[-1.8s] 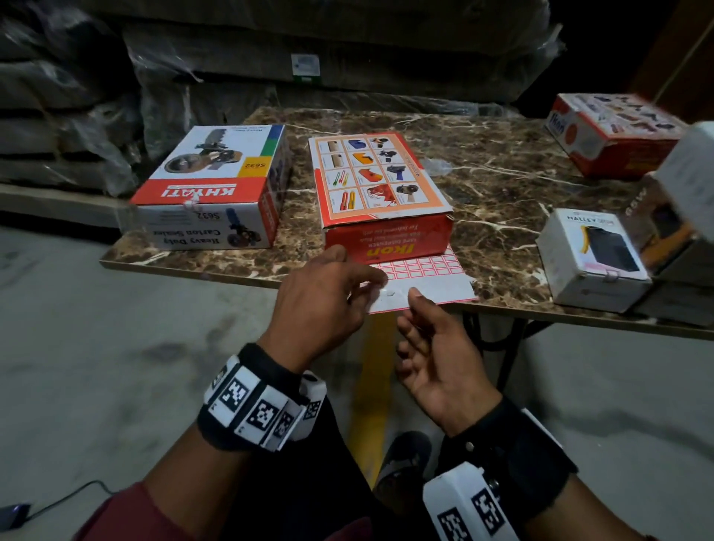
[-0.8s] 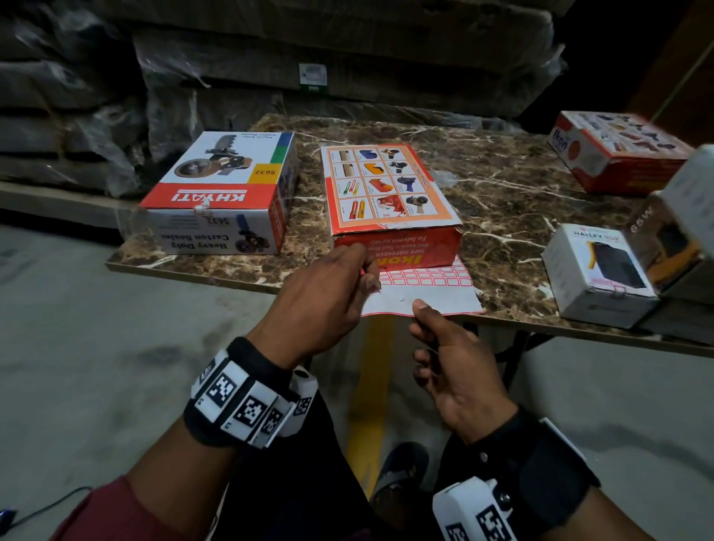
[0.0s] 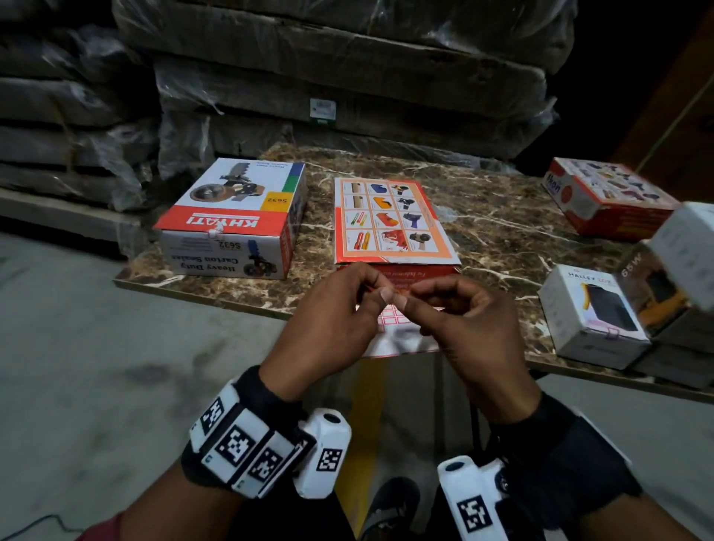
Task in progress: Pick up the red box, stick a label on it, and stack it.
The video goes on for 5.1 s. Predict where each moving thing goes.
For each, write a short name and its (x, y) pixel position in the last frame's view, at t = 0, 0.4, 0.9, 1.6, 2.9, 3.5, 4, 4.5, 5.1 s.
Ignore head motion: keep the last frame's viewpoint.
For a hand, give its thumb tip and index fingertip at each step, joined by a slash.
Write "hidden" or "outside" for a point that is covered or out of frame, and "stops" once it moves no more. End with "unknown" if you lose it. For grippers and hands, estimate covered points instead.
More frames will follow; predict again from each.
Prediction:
small red-bordered label: (393, 297) (399, 267) (385, 259) (386, 263) (372, 263) (368, 263) (374, 267) (378, 271) (385, 263)
left hand: (387, 286)/(389, 296) (388, 257)/(390, 228) (380, 265)/(391, 249) (368, 290)/(400, 256) (369, 269)/(384, 252) (374, 265)/(380, 241) (376, 269)/(379, 235) (369, 283)/(377, 233) (372, 281)/(373, 227)
right hand: (401, 298)/(416, 293) (412, 275)/(430, 279) (399, 268)/(407, 273) (398, 270)/(404, 269) (392, 265)/(393, 261) (401, 265)/(401, 258) (396, 279)/(399, 258) (404, 277)/(405, 260) (428, 259)/(431, 240)

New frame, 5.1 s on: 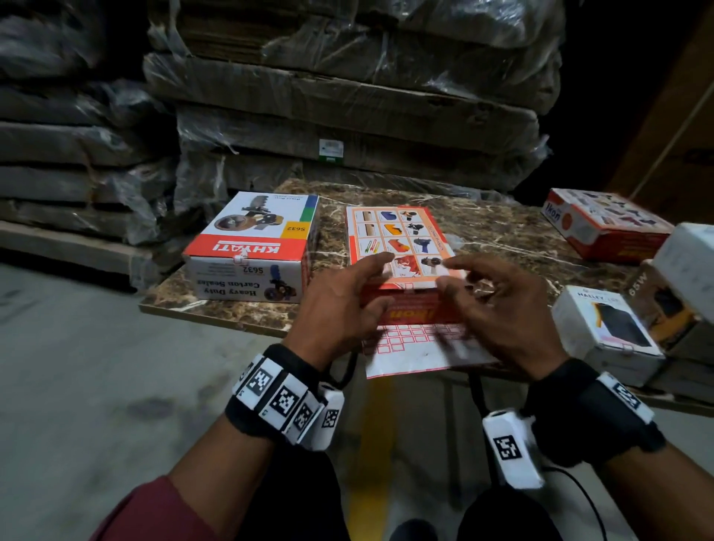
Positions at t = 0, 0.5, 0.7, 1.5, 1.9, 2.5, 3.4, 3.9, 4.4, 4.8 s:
red Ikon box: (402, 257) (405, 260) (409, 249) (259, 199) (250, 196) (252, 195) (252, 197) (251, 197) (260, 202) (260, 202)
left hand: (390, 302)/(390, 251) (367, 304)/(362, 257) (372, 285)/(369, 239) (209, 234)/(213, 193) (200, 243)/(206, 200) (204, 242)/(204, 194) (202, 242)/(206, 199) (219, 184)/(200, 137) (612, 33)/(591, 15) (636, 139)/(626, 147)
right hand: (444, 280)/(446, 262) (435, 301)/(447, 256) (446, 277)/(452, 243) (279, 220)/(295, 194) (228, 207)/(243, 201) (231, 217)/(241, 192) (236, 216)/(241, 203) (321, 216)/(326, 190) outside outside

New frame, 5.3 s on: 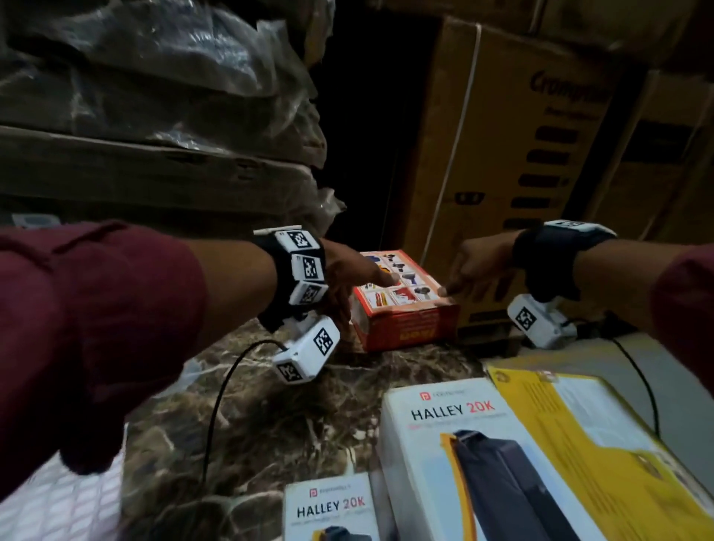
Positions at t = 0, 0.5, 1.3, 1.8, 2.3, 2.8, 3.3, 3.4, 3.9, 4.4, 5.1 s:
red Ikon box: (399, 299) (402, 265) hidden outside outside outside stops
sheet of red-bordered labels: (73, 496) (73, 496) (73, 496) (73, 496) (73, 496) outside outside outside outside outside outside
left hand: (393, 280)/(357, 303) (361, 287)/(353, 284) outside outside outside outside outside outside outside outside outside
right hand: (438, 296)/(455, 296) (439, 264)/(443, 257) outside outside outside outside outside outside outside outside outside

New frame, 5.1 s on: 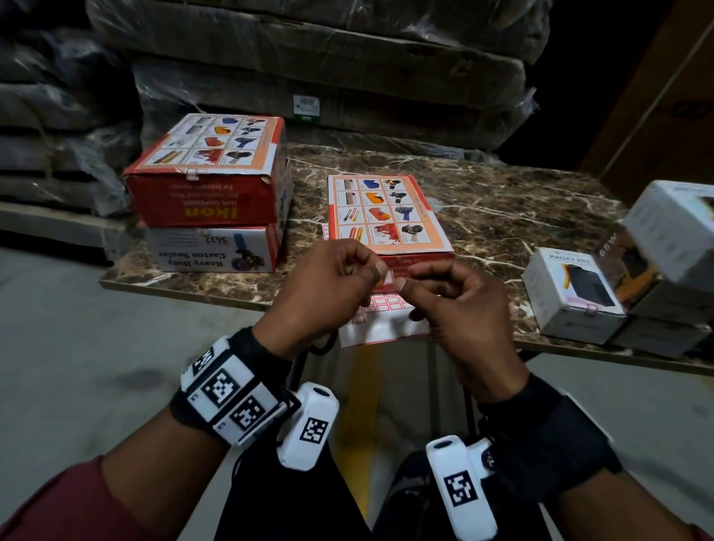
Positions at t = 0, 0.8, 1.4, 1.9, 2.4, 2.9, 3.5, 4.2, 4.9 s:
small red-bordered label: (388, 278) (384, 271) (387, 259) (387, 258) (383, 253) stops
left hand: (382, 261)/(380, 276) (379, 255)/(377, 268) (381, 241)/(380, 248) (371, 274)/(374, 248) (372, 269)/(375, 248) stops
right hand: (401, 281)/(414, 275) (391, 273)/(407, 261) (392, 268)/(420, 270) (392, 266)/(413, 270) (385, 256)/(407, 266) (388, 254)/(412, 265) (394, 258)/(407, 224) (395, 258)/(412, 211) (388, 257)/(398, 212)

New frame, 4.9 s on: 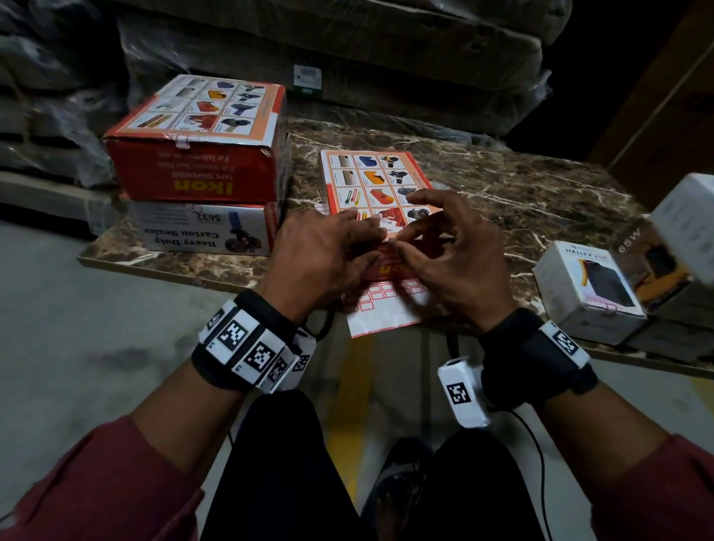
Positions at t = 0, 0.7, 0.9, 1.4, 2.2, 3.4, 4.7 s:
left hand: (380, 255)/(381, 230) (379, 254)/(383, 230) (379, 255)/(383, 231) (376, 255)/(382, 227) (373, 255)/(382, 228) (369, 270)/(359, 177) (356, 261)/(349, 211)
right hand: (397, 244)/(411, 195) (399, 250)/(407, 198) (392, 247)/(414, 206) (394, 250)/(415, 198) (397, 247)/(408, 199) (398, 249)/(381, 239) (431, 249)/(439, 215)

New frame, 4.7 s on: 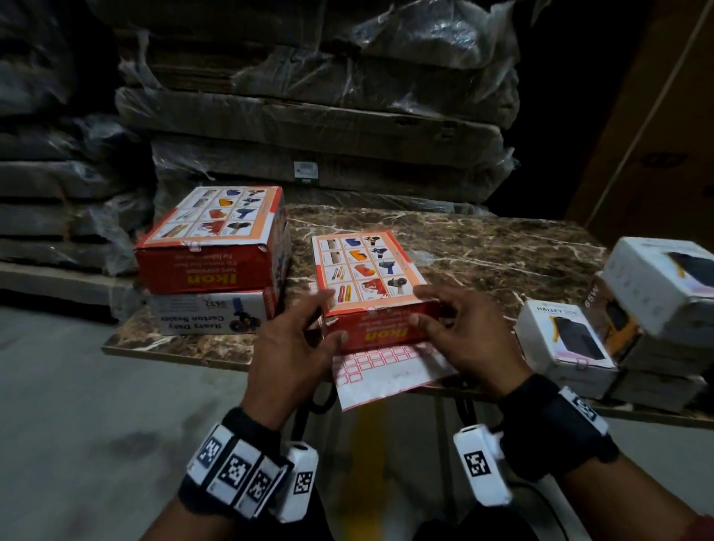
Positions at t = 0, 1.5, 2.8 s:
red Ikon box: (370, 286) (205, 188) (266, 211)
sheet of red-bordered labels: (385, 373) (385, 373) (393, 340)
left hand: (343, 333)/(333, 290) (149, 234)/(134, 185) (366, 285)/(376, 325)
right hand: (411, 316)/(416, 285) (246, 225)/(253, 178) (453, 337)/(469, 363)

